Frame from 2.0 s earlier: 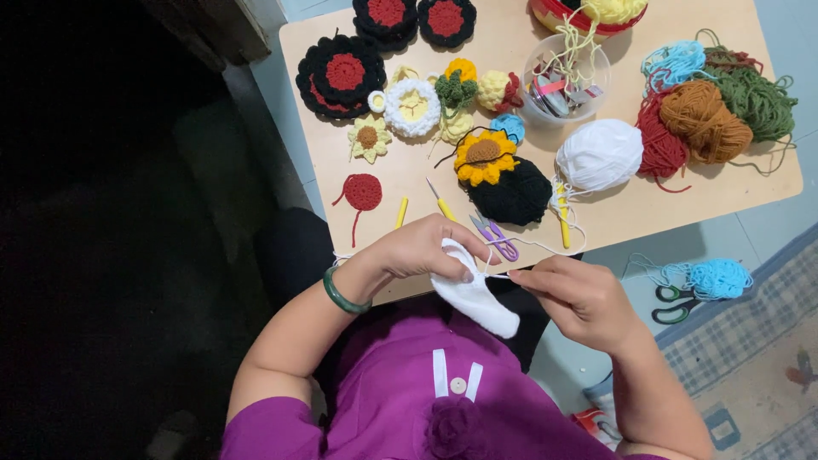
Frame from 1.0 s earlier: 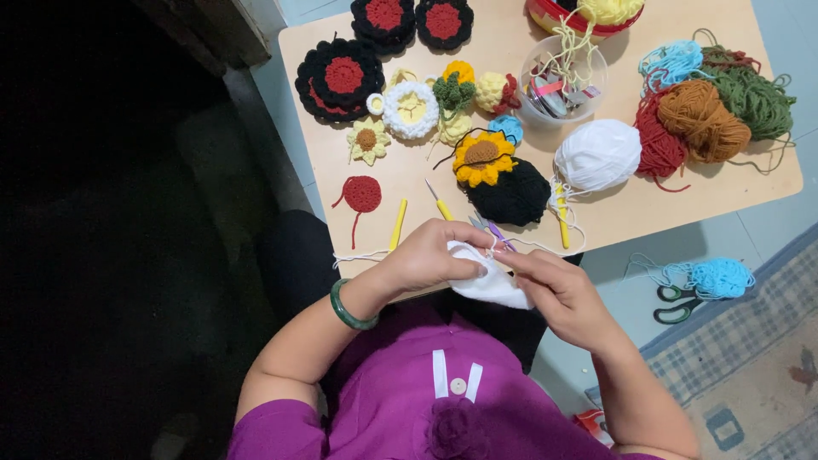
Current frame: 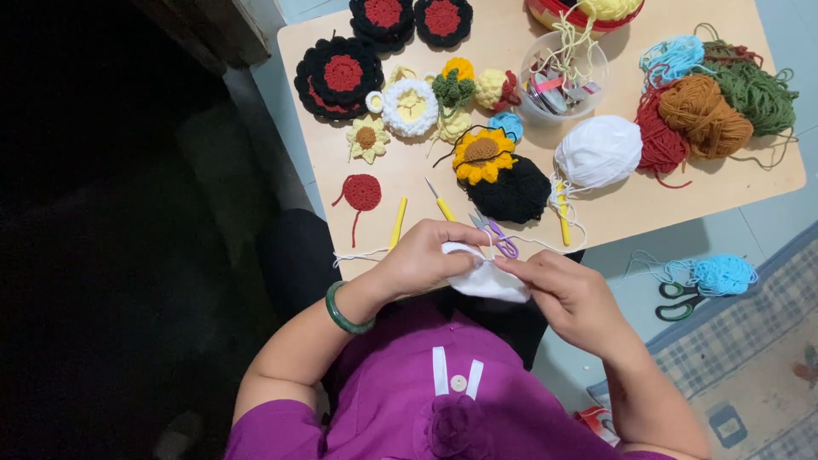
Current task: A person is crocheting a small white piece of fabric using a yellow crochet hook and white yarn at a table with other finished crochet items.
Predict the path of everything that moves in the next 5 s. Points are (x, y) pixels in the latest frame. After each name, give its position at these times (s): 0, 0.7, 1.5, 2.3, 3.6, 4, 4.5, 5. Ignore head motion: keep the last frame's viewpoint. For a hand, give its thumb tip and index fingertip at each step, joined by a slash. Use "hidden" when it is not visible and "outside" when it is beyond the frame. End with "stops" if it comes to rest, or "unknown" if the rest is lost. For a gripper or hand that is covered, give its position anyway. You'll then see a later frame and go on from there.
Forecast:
white crochet piece: (487, 276) (491, 242) (484, 248) (496, 236) (490, 282) (486, 276) (486, 250) (507, 222)
yellow crochet hook: (493, 262) (507, 260) (523, 257) (507, 264) (505, 260) (497, 264) (500, 259) (504, 253)
left hand: (475, 262)/(489, 240) (479, 252)/(490, 232) (477, 246)/(482, 216) (499, 252)/(505, 218) (488, 262)/(508, 233) (479, 260)/(498, 236) (481, 253)/(495, 228) (487, 245)/(486, 208)
right hand: (530, 281)/(500, 263) (525, 273)/(497, 252) (524, 264)/(497, 245) (510, 262)/(507, 235) (521, 269)/(496, 251) (528, 277)/(500, 261) (530, 277)/(497, 256) (510, 257)/(504, 230)

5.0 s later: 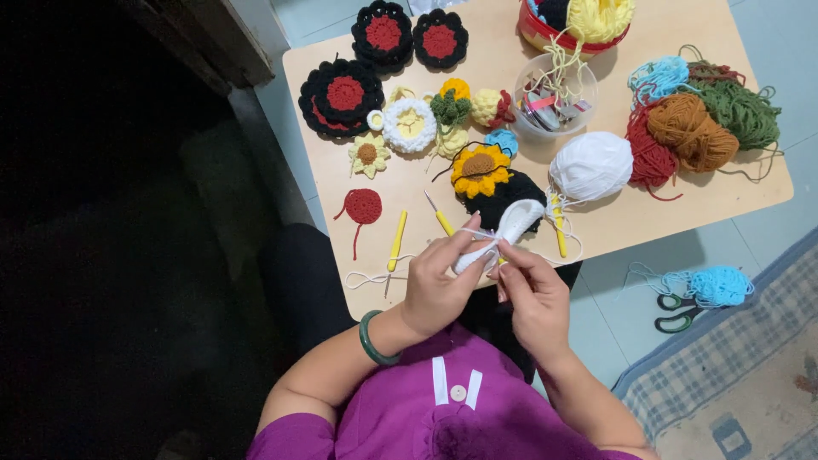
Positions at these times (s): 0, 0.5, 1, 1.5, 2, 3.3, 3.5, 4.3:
white crochet piece: (504, 233) (478, 262) (487, 259) (482, 259) (473, 284) (475, 279) (476, 276) (492, 237)
yellow crochet hook: (501, 263) (523, 270) (507, 271) (504, 268) (502, 272) (488, 267) (488, 266) hidden
left hand: (484, 255)/(483, 220) (470, 259)/(479, 219) (481, 259)/(501, 239) (481, 267)/(484, 217) (469, 275)/(488, 233) (470, 258)/(493, 225) (472, 258)/(492, 220) (476, 259)/(483, 232)
right hand: (507, 267)/(501, 241) (522, 276)/(492, 256) (513, 276)/(493, 249) (510, 271)/(507, 257) (524, 279)/(510, 277) (528, 285)/(496, 272) (526, 285)/(495, 271) (518, 282)/(491, 260)

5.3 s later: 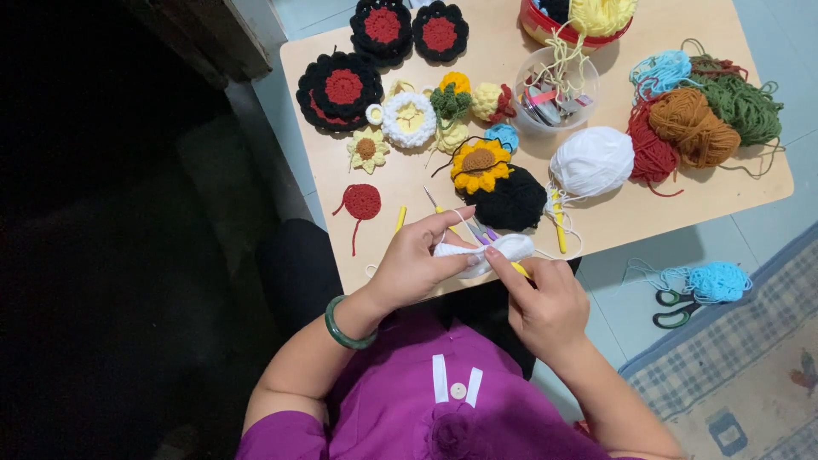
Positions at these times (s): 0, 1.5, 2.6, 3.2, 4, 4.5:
white crochet piece: (483, 253) (470, 261) (480, 282) (469, 261) (473, 261) (477, 262)
yellow crochet hook: (519, 268) (499, 262) (502, 274) hidden hidden (503, 267)
left hand: (475, 261)/(475, 211) (471, 269)/(476, 209) (477, 260)/(491, 219) (473, 253)/(480, 209) (469, 256)/(455, 197) (476, 260)/(477, 200)

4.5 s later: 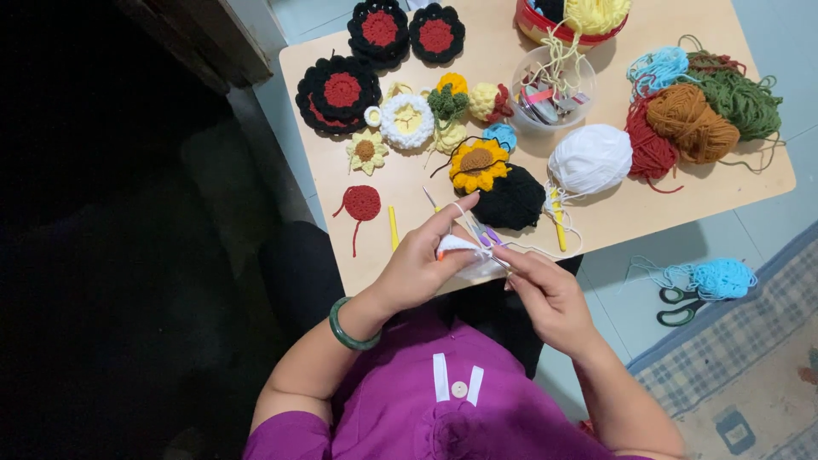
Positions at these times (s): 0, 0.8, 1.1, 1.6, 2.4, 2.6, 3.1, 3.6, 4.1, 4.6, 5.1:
white crochet piece: (476, 259) (472, 261) (474, 265) (463, 277) (480, 288) (470, 283) (473, 273) (485, 241) (483, 247) (467, 260) (472, 259)
yellow crochet hook: (502, 263) (501, 264) (498, 261) (501, 271) (502, 273) (489, 268) hidden hidden hidden (524, 266) (505, 267)
left hand: (475, 257)/(474, 197) (479, 263)/(470, 200) (472, 266)/(468, 201) (469, 267)/(482, 215) (473, 260)/(487, 215) (469, 256)/(482, 213) (465, 254)/(475, 210) (473, 250)/(472, 219) (479, 254)/(457, 197) (467, 250)/(469, 194) (475, 256)/(480, 200)
right hand: (514, 276)/(493, 250) (502, 267)/(505, 251) (509, 270)/(501, 261) (521, 279)/(510, 272) (512, 280)/(492, 261) (513, 279)/(486, 262) (521, 284)/(490, 264) (509, 265)/(486, 239) (501, 258)/(494, 238) (524, 271)/(493, 253) (511, 272)/(493, 247)

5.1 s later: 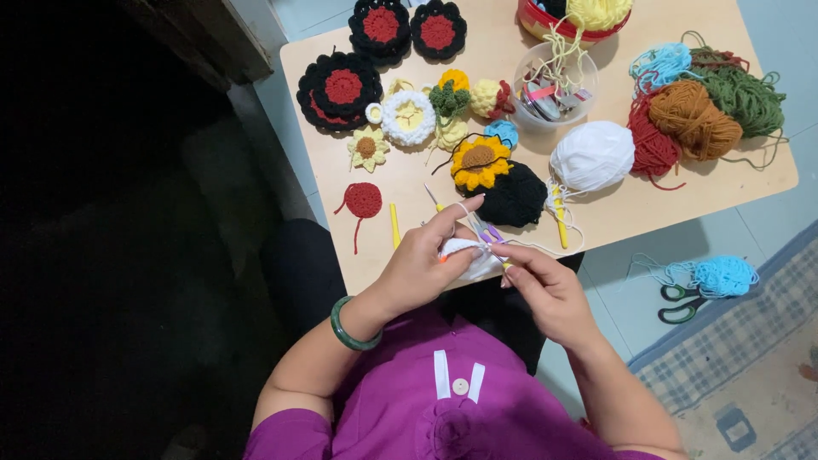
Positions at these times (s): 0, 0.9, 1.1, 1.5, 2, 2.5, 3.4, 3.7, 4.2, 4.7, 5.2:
white crochet piece: (473, 258) (473, 267) (472, 269) (469, 277) (469, 284) (467, 285) (476, 281) (477, 273) (482, 242) (495, 225) (480, 255)
yellow crochet hook: (506, 266) (500, 266) (497, 261) (497, 268) (499, 270) (500, 272) (491, 258) (493, 255) (495, 251) stops
left hand: (475, 255)/(481, 199) (477, 263)/(468, 202) (472, 264)/(468, 203) (466, 272)/(475, 216) (469, 270)/(487, 223) (468, 270)/(488, 225) (469, 253)/(480, 215) (468, 251)/(476, 213) (470, 244)/(472, 210) (475, 244)/(447, 189) (468, 252)/(454, 187)
right hand: (512, 271)/(493, 246) (503, 268)/(497, 255) (510, 269)/(500, 260) (516, 274)/(504, 272) (518, 277)/(507, 271) (520, 278)/(507, 272) (517, 276)/(492, 257) (523, 278)/(493, 260) (514, 264)/(487, 240) (500, 252)/(500, 231) (514, 260)/(493, 245)

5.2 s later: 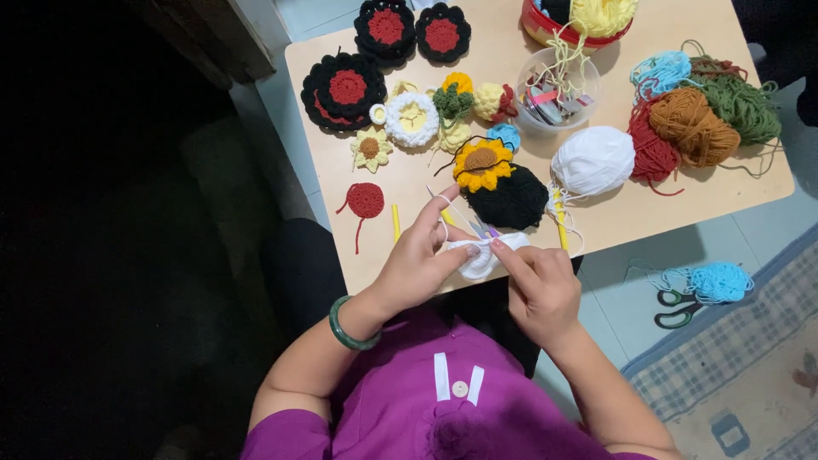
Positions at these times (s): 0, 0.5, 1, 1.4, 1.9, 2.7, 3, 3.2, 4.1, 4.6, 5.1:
white crochet piece: (482, 256) (477, 258) (488, 240) (471, 256) (476, 264) (483, 285) (487, 286) (486, 285) (477, 271) (487, 230) (489, 236)
yellow crochet hook: (501, 254) (503, 260) (497, 258) (501, 259) (500, 258) (513, 273) (510, 273) (513, 272) (524, 270) (509, 262) (495, 255)
left hand: (470, 253)/(457, 188) (466, 247)/(470, 191) (485, 252)/(496, 211) (478, 257)/(468, 196) (471, 262)/(467, 197) (483, 276)/(492, 209) (484, 278)/(482, 200) (483, 260)/(486, 194) (471, 248)/(467, 194) (478, 247)/(472, 211) (478, 249)/(435, 184)
right hand: (515, 261)/(495, 246) (514, 268)/(493, 245) (504, 261)/(495, 245) (503, 262)/(506, 246) (512, 267)/(501, 259) (523, 279)/(506, 255) (517, 279)/(502, 257) (519, 276)/(501, 256) (527, 277)/(494, 259) (511, 260)/(490, 236) (501, 254)/(498, 238)

